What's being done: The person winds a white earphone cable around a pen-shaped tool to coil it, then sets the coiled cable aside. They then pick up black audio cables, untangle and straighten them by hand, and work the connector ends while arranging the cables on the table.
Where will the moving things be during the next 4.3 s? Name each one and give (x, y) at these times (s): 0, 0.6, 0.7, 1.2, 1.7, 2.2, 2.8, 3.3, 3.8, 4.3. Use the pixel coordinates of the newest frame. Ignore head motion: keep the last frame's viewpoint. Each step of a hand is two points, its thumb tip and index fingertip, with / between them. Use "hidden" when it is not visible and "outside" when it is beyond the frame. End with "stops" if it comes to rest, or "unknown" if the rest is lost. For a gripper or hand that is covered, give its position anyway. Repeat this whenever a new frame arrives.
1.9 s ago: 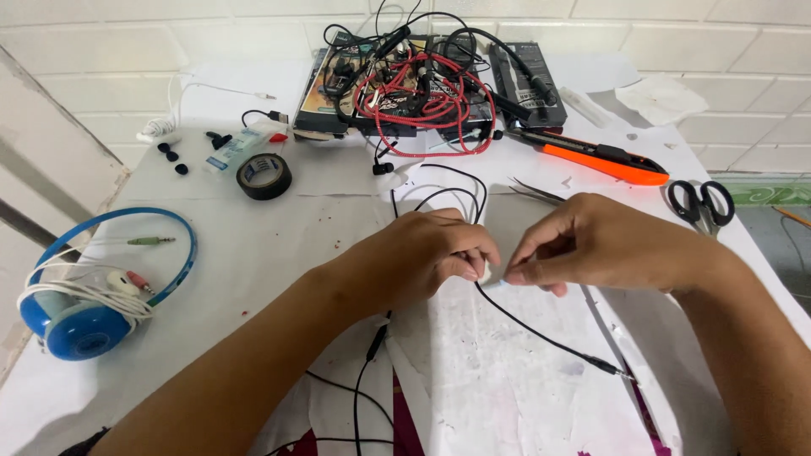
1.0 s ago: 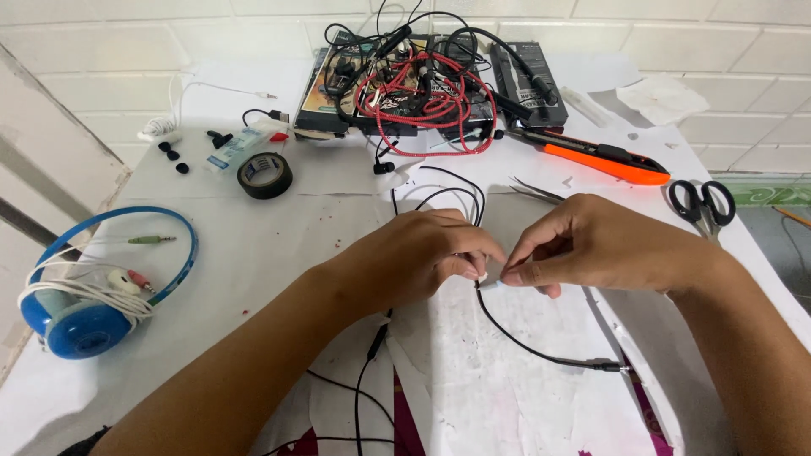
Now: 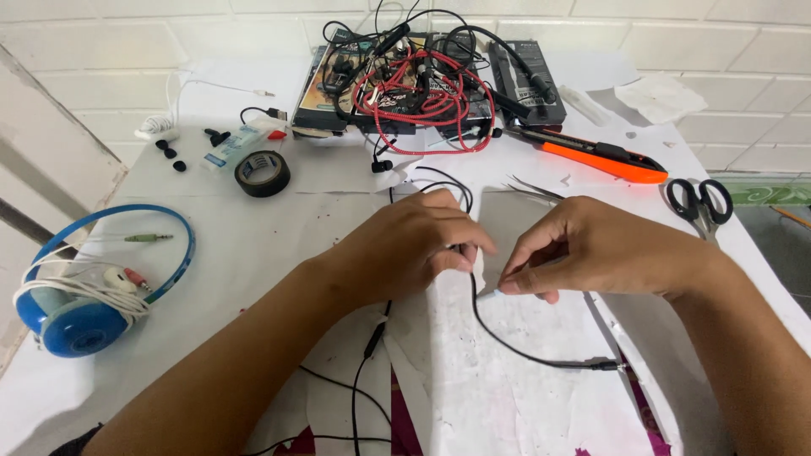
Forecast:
small blue-tipped metal tool: (504, 289) (501, 271) (502, 276) (502, 288) (501, 274) (505, 294) (499, 282) (502, 292) (494, 273) (503, 271)
left hand: (464, 271)/(482, 259) (465, 271)/(487, 267) (467, 271)/(487, 267) (464, 268)/(480, 261) (463, 278)/(484, 268) (461, 266)/(480, 255) (464, 270)/(475, 262) (460, 253)/(470, 246) (458, 256)/(466, 253) (462, 266)/(476, 259)
right hand: (505, 290)/(510, 300) (502, 280)/(505, 289) (505, 286)/(508, 295) (505, 291)/(507, 300) (502, 285)/(503, 296) (509, 295)/(510, 306) (506, 288)/(504, 298) (507, 293)/(507, 303) (500, 279)/(493, 287) (496, 279)/(497, 290)

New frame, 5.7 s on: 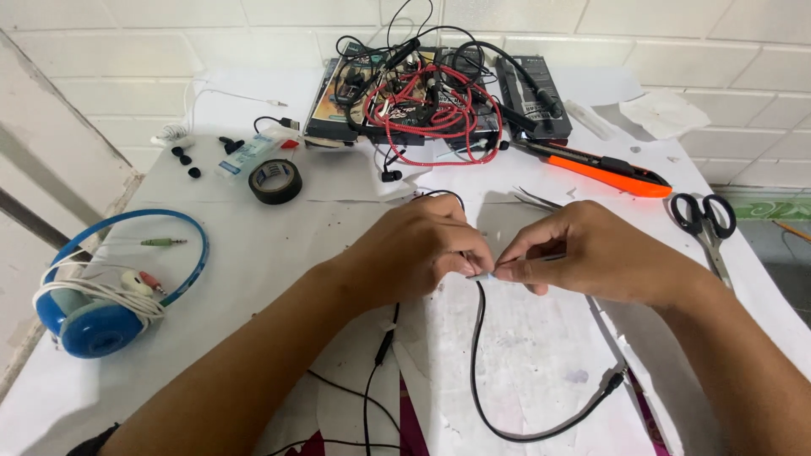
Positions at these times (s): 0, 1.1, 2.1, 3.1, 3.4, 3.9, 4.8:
small blue-tipped metal tool: (501, 271) (502, 277) (504, 279) (503, 294) (502, 287) (502, 281) (504, 280)
right hand: (506, 278)/(499, 284) (510, 280)/(506, 288) (510, 282)/(507, 291) (509, 294)/(508, 302) (510, 292)/(507, 298) stops

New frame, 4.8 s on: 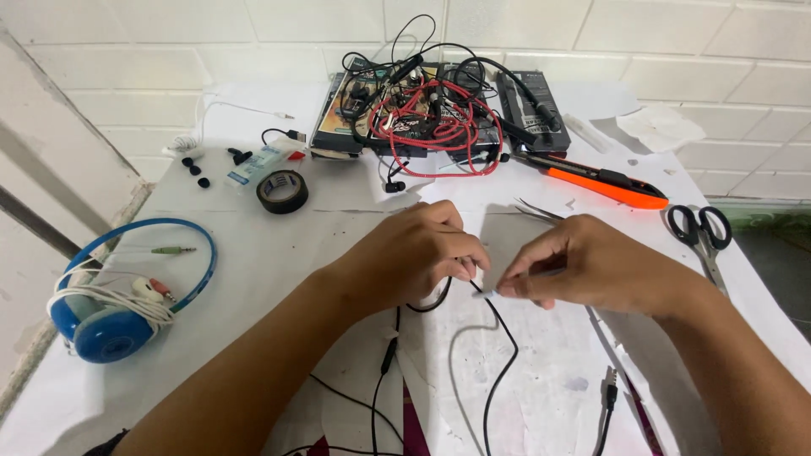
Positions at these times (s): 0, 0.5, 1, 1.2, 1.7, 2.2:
left hand: (462, 275)/(478, 271) (465, 276)/(483, 276) (464, 273)/(479, 271) (449, 251)/(461, 249) (430, 240)/(434, 239) (388, 215)/(418, 205)

